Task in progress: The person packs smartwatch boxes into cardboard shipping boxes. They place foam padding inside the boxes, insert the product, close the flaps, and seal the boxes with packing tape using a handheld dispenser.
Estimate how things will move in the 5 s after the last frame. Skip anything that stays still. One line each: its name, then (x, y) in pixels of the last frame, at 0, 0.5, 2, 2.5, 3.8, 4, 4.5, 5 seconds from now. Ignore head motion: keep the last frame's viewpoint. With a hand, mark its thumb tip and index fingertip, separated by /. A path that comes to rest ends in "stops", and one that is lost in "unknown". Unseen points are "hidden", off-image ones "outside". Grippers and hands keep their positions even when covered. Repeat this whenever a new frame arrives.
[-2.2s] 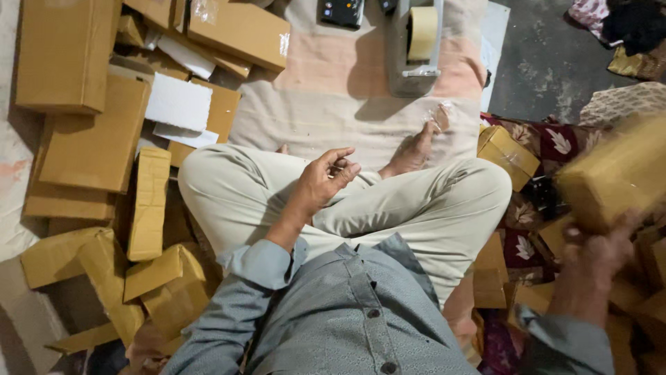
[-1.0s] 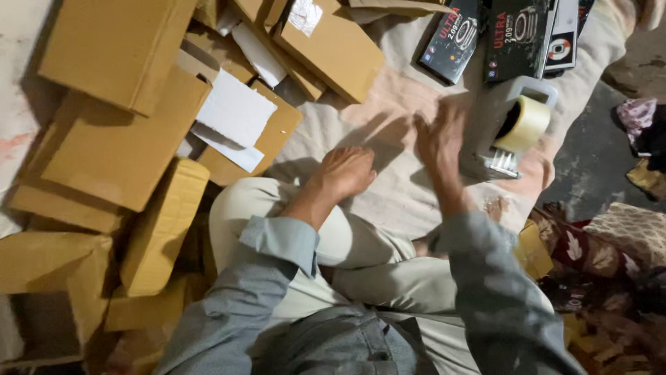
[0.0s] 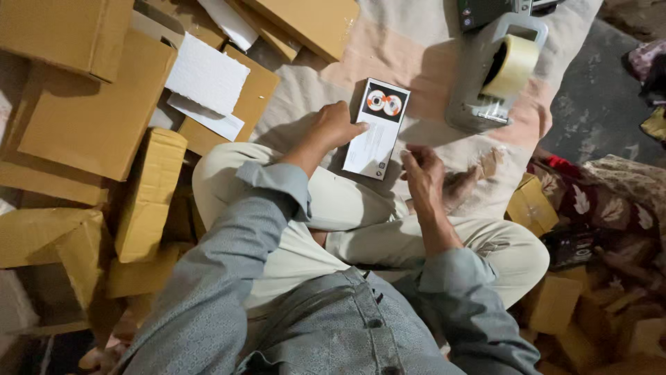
black ULTRA smartwatch box lid: (374, 128) (378, 131) (330, 90) (341, 122) (386, 163) stops
white tray with smartwatch and orange strap: (377, 128) (382, 132) (399, 130) (440, 113) (421, 130) (406, 138) (420, 160) (417, 135)
left hand: (367, 129)/(346, 117) (362, 137)/(350, 128) (325, 122)/(313, 110) (370, 139)/(367, 124) (363, 117)/(364, 93) (367, 106)/(371, 119) (373, 125)/(376, 143) (355, 99)/(373, 117)
right hand: (405, 155)/(408, 149) (400, 152)/(397, 150) (411, 146)/(410, 143) (422, 146)/(431, 133) (479, 153)/(471, 149) (462, 154)/(451, 149) (347, 177)/(383, 127) (458, 136)/(487, 119)

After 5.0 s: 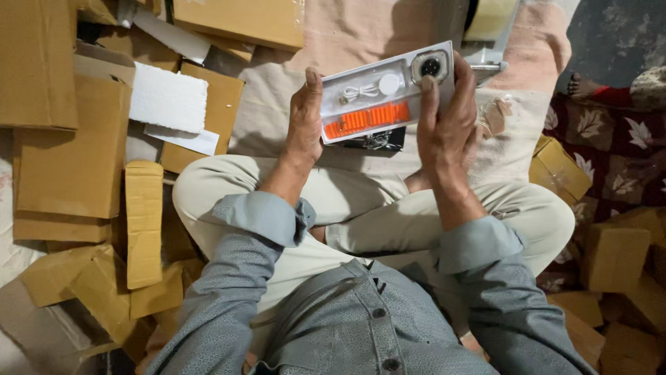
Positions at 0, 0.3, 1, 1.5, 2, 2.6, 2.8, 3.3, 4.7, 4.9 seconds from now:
black ULTRA smartwatch box lid: (364, 135) (364, 135) (364, 135) (364, 135) (352, 125) (338, 98) (324, 98) (327, 107) (330, 113) (325, 114)
white tray with smartwatch and orange strap: (387, 93) (407, 87) (336, 101) (306, 139) (451, 63) (440, 60) (444, 56) (382, 24) (409, 62) (414, 60)
left hand: (310, 73)/(338, 87) (347, 101)/(367, 95) (293, 70)/(303, 74) (271, 59)/(326, 90) (336, 118)/(338, 80) (335, 124)/(321, 82) (314, 95)/(311, 76) (340, 108)/(317, 71) (326, 132)/(325, 83) (326, 130)/(340, 87)
right hand: (429, 83)/(460, 55) (409, 100)/(413, 88) (350, 139)/(351, 118) (315, 201)/(326, 140) (451, 88)/(453, 72) (440, 85)/(438, 72) (469, 82)/(452, 67) (417, 102)/(403, 102) (421, 94)/(421, 83) (423, 91)/(424, 81)

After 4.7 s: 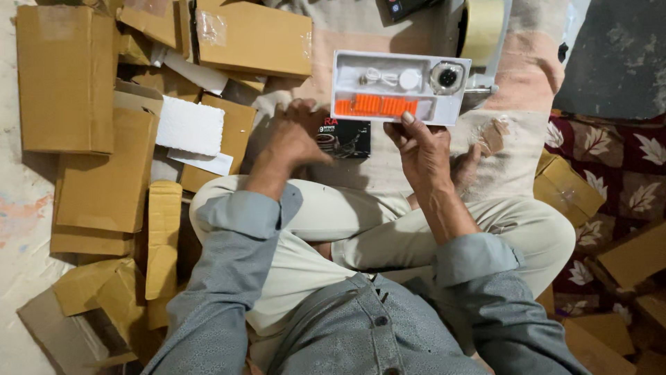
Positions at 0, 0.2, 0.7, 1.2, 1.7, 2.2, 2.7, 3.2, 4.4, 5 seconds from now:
black ULTRA smartwatch box lid: (328, 135) (324, 136) (336, 132) (341, 129) (341, 129) (340, 129) (341, 129) (340, 129) (358, 94) (369, 96)
white tray with smartwatch and orange strap: (400, 87) (405, 86) (388, 95) (389, 90) (388, 88) (387, 87) (386, 86) (386, 88) (379, 125) (372, 105)
left hand: (326, 154)/(323, 108) (326, 151)/(338, 111) (342, 154)/(350, 112) (346, 158)/(349, 116) (347, 157)/(348, 120) (347, 158)/(347, 120) (346, 157)/(347, 123) (345, 157)/(347, 123) (362, 117)/(357, 69) (371, 143)/(374, 69)
right hand: (409, 117)/(410, 108) (412, 115)/(414, 105) (397, 117)/(400, 103) (394, 113)/(396, 103) (393, 111)/(395, 102) (393, 112)/(394, 104) (392, 109)/(393, 101) (392, 111)/(394, 101) (388, 119)/(385, 109) (389, 124)/(376, 100)

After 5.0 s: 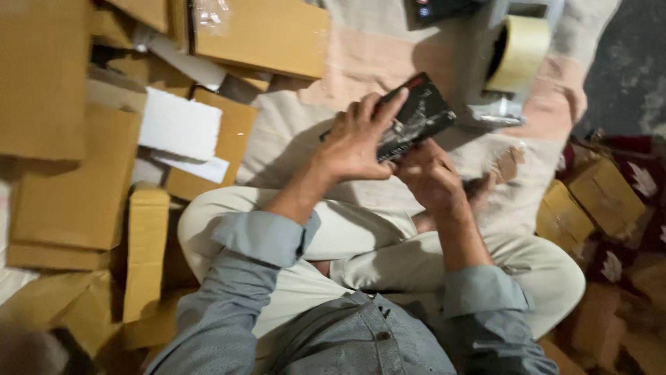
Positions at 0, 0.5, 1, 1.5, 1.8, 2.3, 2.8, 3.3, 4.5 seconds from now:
black ULTRA smartwatch box lid: (393, 123) (388, 142) (387, 134) (384, 135) (382, 147) (541, 189) (481, 234) (567, 247) (594, 281)
slim brown cardboard shipping box: (260, 36) (260, 36) (245, 20) outside outside (389, 291) outside outside outside
left hand: (388, 171)/(400, 91) (388, 114)/(367, 75) (269, 40)/(280, 58) (132, 118)/(128, 122) (62, 212)/(45, 205) (362, 286)/(362, 271) (426, 322)/(397, 286) (406, 303)/(395, 290) (407, 303)/(407, 286)
right hand: (418, 162)/(404, 131) (410, 142)/(408, 129) (402, 139)/(406, 129) (404, 139)/(407, 129) (406, 143)/(399, 124) (554, 218)/(541, 193) (488, 261)/(489, 241) (557, 280)/(578, 255) (597, 321)/(629, 301)

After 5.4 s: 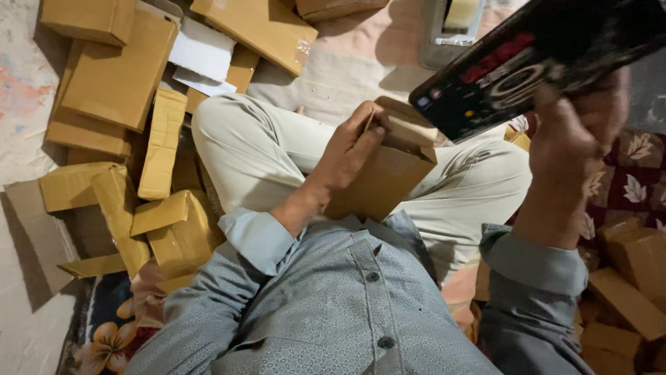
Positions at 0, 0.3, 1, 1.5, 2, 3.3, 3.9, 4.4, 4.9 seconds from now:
black ULTRA smartwatch box lid: (536, 63) (552, 67) (499, 92) (560, 80) (481, 73) (486, 69) (470, 76) (400, 119) (382, 139)
slim brown cardboard shipping box: (381, 169) (381, 166) (393, 172) (380, 169) (378, 171) (384, 172) (387, 175) (376, 183) (373, 176)
left hand: (383, 129)/(387, 127) (378, 133)/(382, 137) (379, 125)/(380, 121) (375, 136)/(383, 139) (414, 160)/(373, 130) (411, 184)/(414, 135) (380, 170)/(411, 137) (388, 173)/(374, 130) (383, 164)/(352, 109)
right hand: (545, 91)/(569, 62) (561, 93)/(565, 77) (510, 126)/(534, 96) (567, 107)/(568, 94) (490, 101)/(489, 87) (484, 106)/(518, 80) (482, 100)/(503, 55) (410, 150)/(417, 104) (404, 149)/(399, 130)

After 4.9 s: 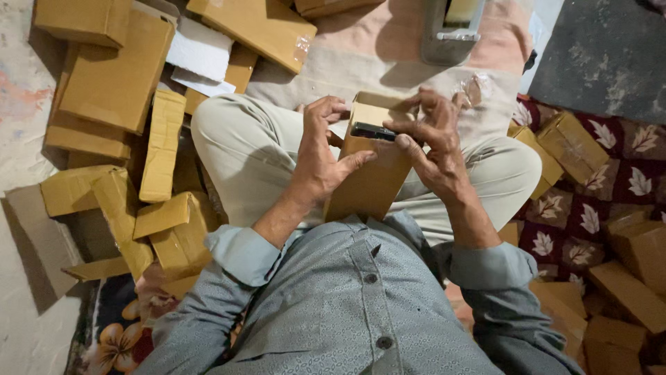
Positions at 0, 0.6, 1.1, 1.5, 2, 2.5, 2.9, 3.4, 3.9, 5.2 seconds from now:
black ULTRA smartwatch box lid: (375, 132) (369, 127) (369, 146) hidden hidden hidden hidden hidden hidden hidden
slim brown cardboard shipping box: (367, 170) (363, 168) (369, 176) (366, 168) (363, 170) (361, 170) (368, 173) (400, 124) (404, 114) (366, 122)
strip of clear packing tape: hidden hidden hidden hidden hidden hidden hidden (468, 36) (459, 33) (382, 110)
left hand: (377, 157)/(342, 104) (373, 149)/(352, 104) (383, 166)/(362, 122) (364, 129)/(360, 131) (358, 119)/(359, 108) (357, 118)/(363, 116) (384, 145)/(376, 117) (431, 90)/(426, 74) (434, 79)/(438, 57) (375, 122)/(351, 100)
right hand: (396, 141)/(390, 123) (392, 135)/(385, 121) (392, 165)/(393, 151) (391, 159)/(407, 128) (409, 125)/(409, 118) (404, 133)/(394, 124) (406, 136)/(400, 130) (489, 28)/(493, 37) (473, 27)/(469, 41) (396, 110)/(391, 127)

